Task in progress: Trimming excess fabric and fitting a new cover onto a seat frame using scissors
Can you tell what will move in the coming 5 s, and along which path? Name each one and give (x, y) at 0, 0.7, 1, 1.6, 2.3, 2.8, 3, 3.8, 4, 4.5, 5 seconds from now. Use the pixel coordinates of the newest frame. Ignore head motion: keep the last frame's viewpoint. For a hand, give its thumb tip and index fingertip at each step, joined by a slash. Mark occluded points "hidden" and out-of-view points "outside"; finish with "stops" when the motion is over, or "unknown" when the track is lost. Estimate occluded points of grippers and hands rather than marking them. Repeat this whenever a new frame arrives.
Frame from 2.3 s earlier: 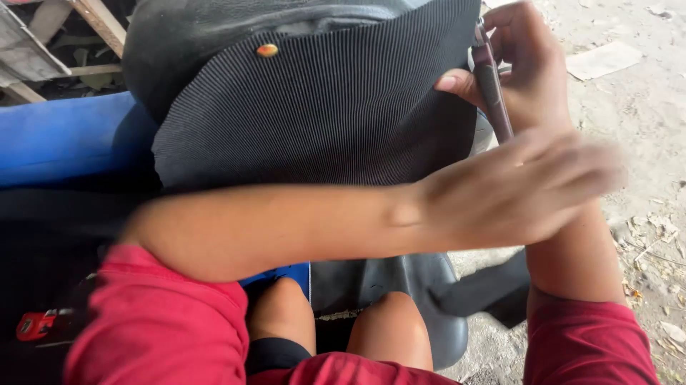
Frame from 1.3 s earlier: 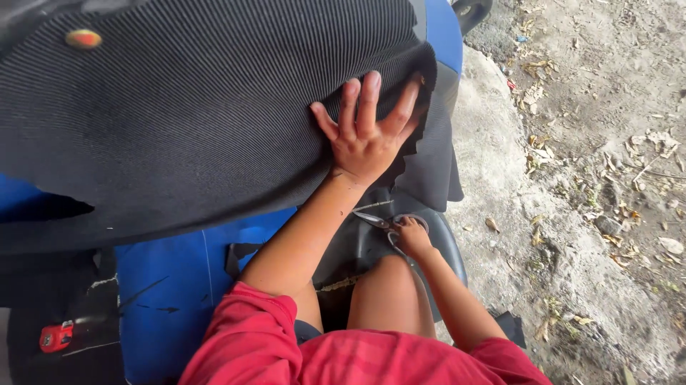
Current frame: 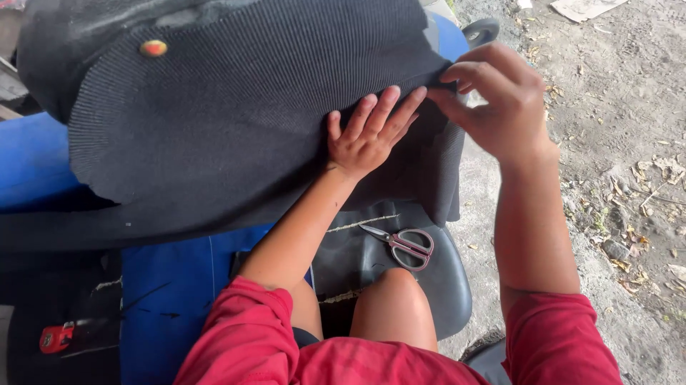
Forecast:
black ribbed fabric cover: (252, 123) (269, 128) (286, 121) (246, 122) (243, 152) (238, 154) (238, 154) (238, 147) (234, 144) (244, 139) (242, 148)
orange-headed tack pin: hidden hidden hidden (455, 102) hidden hidden hidden hidden hidden (440, 79) (440, 79)
left hand: (419, 113)/(422, 94) (406, 106)/(421, 87) (382, 101)/(417, 78) (422, 111)/(424, 87) (409, 112)/(412, 96) (414, 110)/(413, 91) (414, 110)/(414, 90) (417, 113)/(418, 93) (413, 116)/(409, 97) (396, 91)/(406, 77) (381, 99)/(389, 72)

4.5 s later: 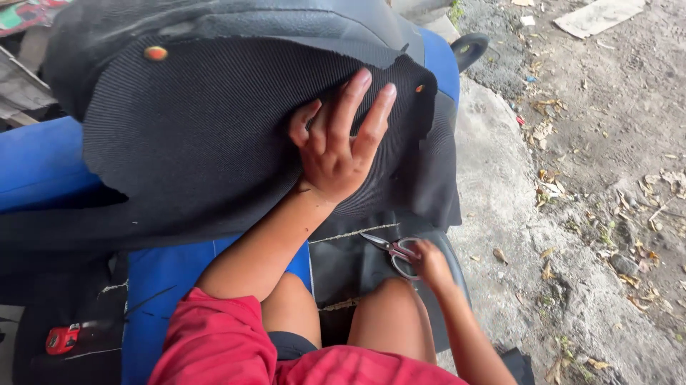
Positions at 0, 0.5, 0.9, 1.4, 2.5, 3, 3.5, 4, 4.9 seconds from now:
scissors with maroon handles: (397, 250) (401, 250) (459, 280) (476, 127) (459, 112) (450, 117) (446, 122) (441, 122) (430, 116)
black ribbed fabric cover: (241, 144) (237, 154) (232, 150) (225, 149) (224, 145) (222, 145) (215, 146) (226, 135) (220, 136)
left hand: (382, 102)/(390, 89) (366, 109)/(373, 84) (397, 107)/(366, 87) (397, 107)/(363, 90) (396, 110)/(356, 103) (396, 111)/(355, 103) (394, 109)/(352, 108) (396, 106)/(367, 78) (377, 97)/(361, 59)
right hand: (412, 250)/(415, 249) (418, 265)/(410, 247) (457, 292)/(452, 264) (460, 159)/(493, 107) (436, 137)/(470, 95) (423, 144)/(461, 97) (415, 145)/(458, 107) (408, 149)/(456, 101) (400, 146)/(448, 96)

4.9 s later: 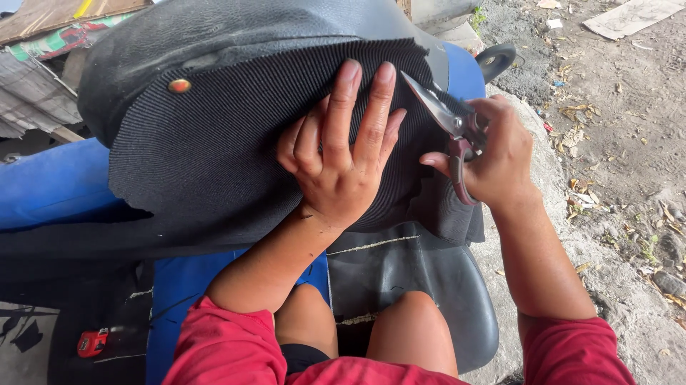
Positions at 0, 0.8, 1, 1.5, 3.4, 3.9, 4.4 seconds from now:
scissors with maroon handles: (457, 128) (447, 120) (445, 119) (450, 112) (502, 22) (514, 93) (527, 163)
left hand: (402, 112)/(385, 74) (385, 112)/(378, 79) (375, 105)/(377, 80) (364, 114)/(383, 80) (366, 125)/(387, 79) (364, 109)/(383, 75) (419, 121)/(394, 79)
right hand: (425, 160)/(476, 107) (412, 158)/(464, 96) (411, 156)/(461, 92) (420, 153)/(467, 76) (489, 16)/(501, 16) unknown

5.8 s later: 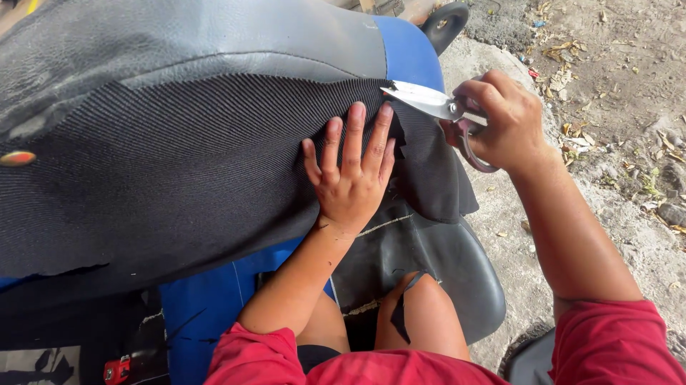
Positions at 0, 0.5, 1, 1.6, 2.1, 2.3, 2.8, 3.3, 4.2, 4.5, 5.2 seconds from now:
scissors with maroon handles: (453, 110) (445, 116) (433, 128) (427, 133) (425, 133) (432, 139) (429, 135) (426, 134) (432, 227) (422, 71) outside
black ribbed fabric cover: (204, 176) (202, 176) (203, 174) (197, 170) (200, 173) (201, 173) (200, 169) (201, 171) (147, 224) (131, 249) (124, 283)
left hand: (392, 140)/(388, 112) (390, 139)/(387, 111) (382, 139)/(377, 111) (377, 140)/(377, 109) (379, 141)/(378, 109) (376, 138)/(377, 109) (379, 141)/(375, 107) (379, 143)/(375, 107) (289, 168)/(252, 127) (246, 160)/(207, 126) (221, 180)/(176, 144)
right hand: (447, 120)/(460, 91) (442, 121)/(449, 100) (431, 132)/(438, 115) (421, 147)/(432, 122) (420, 147)/(429, 123) (423, 150)/(435, 126) (420, 151)/(432, 124) (419, 144)/(429, 123) (415, 216)/(429, 204) (391, 118)/(428, 25) (450, 29)/outside

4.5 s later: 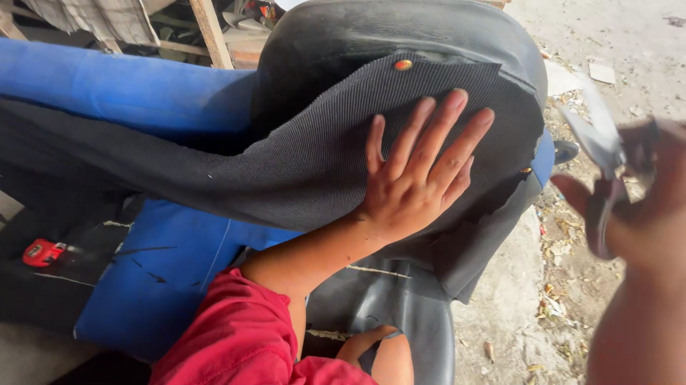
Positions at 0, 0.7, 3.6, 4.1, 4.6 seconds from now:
scissors with maroon handles: (607, 171) (618, 88) hidden hidden (519, 255)
black ribbed fabric cover: (338, 155) (342, 159) (361, 174) (349, 175) (403, 179)
left hand: (470, 151)/(485, 116) (459, 152)/(485, 114) (403, 133)/(419, 101) (381, 134)/(402, 98) (394, 70)/(384, 8)
right hand: (558, 187)/(631, 148) (558, 159)/(586, 133) unknown

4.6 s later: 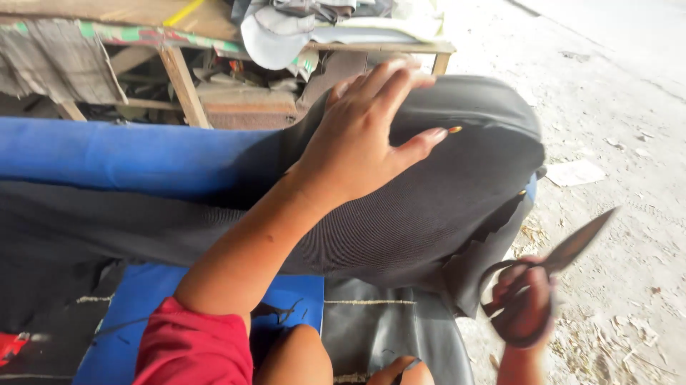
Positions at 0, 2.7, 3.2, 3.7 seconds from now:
scissors with maroon handles: (541, 276) (380, 343) (410, 355) (412, 349)
right hand: (531, 270)/(523, 260) (395, 360)/(384, 339) (417, 368)/(425, 349) (413, 361)/(427, 348)

